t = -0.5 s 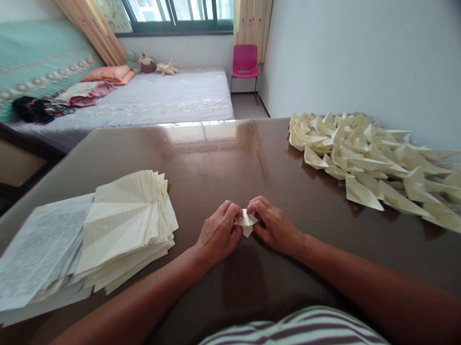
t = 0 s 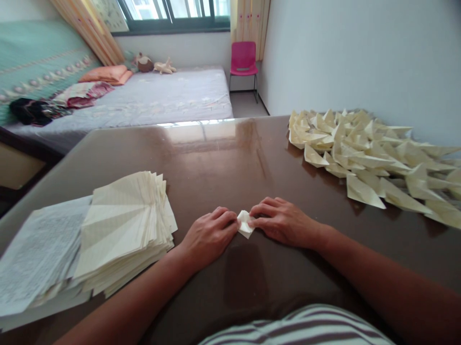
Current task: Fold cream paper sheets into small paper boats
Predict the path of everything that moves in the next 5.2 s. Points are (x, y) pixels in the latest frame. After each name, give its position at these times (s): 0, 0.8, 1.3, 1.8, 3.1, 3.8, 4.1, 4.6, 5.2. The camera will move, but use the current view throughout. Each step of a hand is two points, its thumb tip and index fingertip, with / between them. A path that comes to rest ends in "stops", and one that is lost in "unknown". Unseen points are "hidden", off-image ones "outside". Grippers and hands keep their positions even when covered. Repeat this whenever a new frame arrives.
cream paper boat: (245, 224) (245, 223) (244, 223) (247, 227) (246, 217) (243, 204) (241, 212) (242, 207) (248, 213)
left hand: (236, 231)/(240, 227) (232, 243)/(243, 232) (237, 245)/(244, 236) (240, 236)/(242, 233) (233, 214)/(238, 212) (229, 210)/(228, 206) (242, 226)/(239, 215) (232, 211)/(230, 212) (241, 220)/(239, 223)
right hand: (260, 228)/(250, 227) (262, 237)/(243, 234) (262, 243)/(247, 243) (251, 233)/(244, 212) (256, 211)/(256, 213) (263, 200)/(264, 199) (259, 210)/(258, 208) (262, 200)/(264, 202) (252, 221)/(253, 214)

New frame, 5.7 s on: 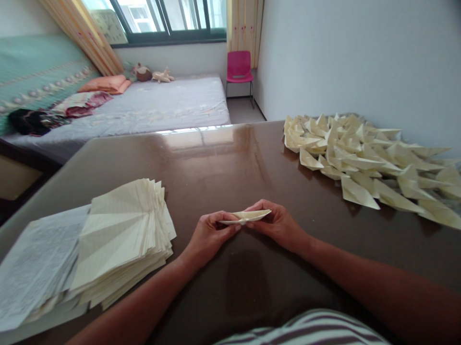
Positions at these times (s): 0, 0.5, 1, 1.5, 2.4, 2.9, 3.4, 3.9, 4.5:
cream paper boat: (246, 217) (246, 217) (244, 219) (243, 221) (245, 213) (246, 218) (247, 218) (248, 220) (274, 160)
left hand: (241, 226)/(239, 226) (241, 225)/(239, 226) (239, 226)/(232, 229) (239, 226)/(235, 222) (226, 223)/(230, 221) (231, 232)/(236, 214) (231, 229)/(238, 228) (235, 235)/(244, 232) (228, 226)/(238, 212)
right hand: (249, 224)/(247, 218) (250, 222)/(251, 219) (250, 218)/(249, 220) (250, 219)/(250, 220) (263, 211)/(264, 206) (262, 215)/(260, 217) (261, 219)/(259, 222) (255, 227)/(255, 220) (283, 165)/(285, 167)

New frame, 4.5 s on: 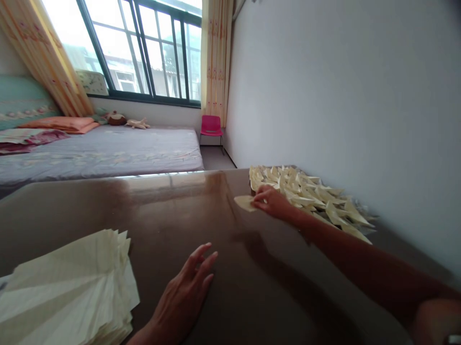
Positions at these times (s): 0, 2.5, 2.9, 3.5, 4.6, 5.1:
cream paper sheet: (58, 287) (58, 287) (58, 287) (68, 334) hidden (78, 319)
right hand: (253, 206)/(254, 207) (229, 251)/(222, 244) stops

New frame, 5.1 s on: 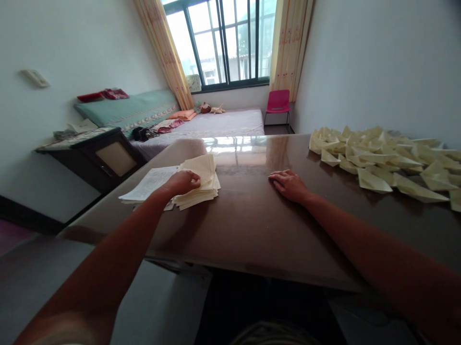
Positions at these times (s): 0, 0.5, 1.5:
cream paper sheet: (199, 173) (257, 180) (254, 184)
left hand: (199, 181)/(196, 183) (263, 194)/(263, 193) (247, 189)/(249, 181)
right hand: (274, 182)/(269, 179) (268, 196)/(261, 185) (266, 182)/(264, 174)

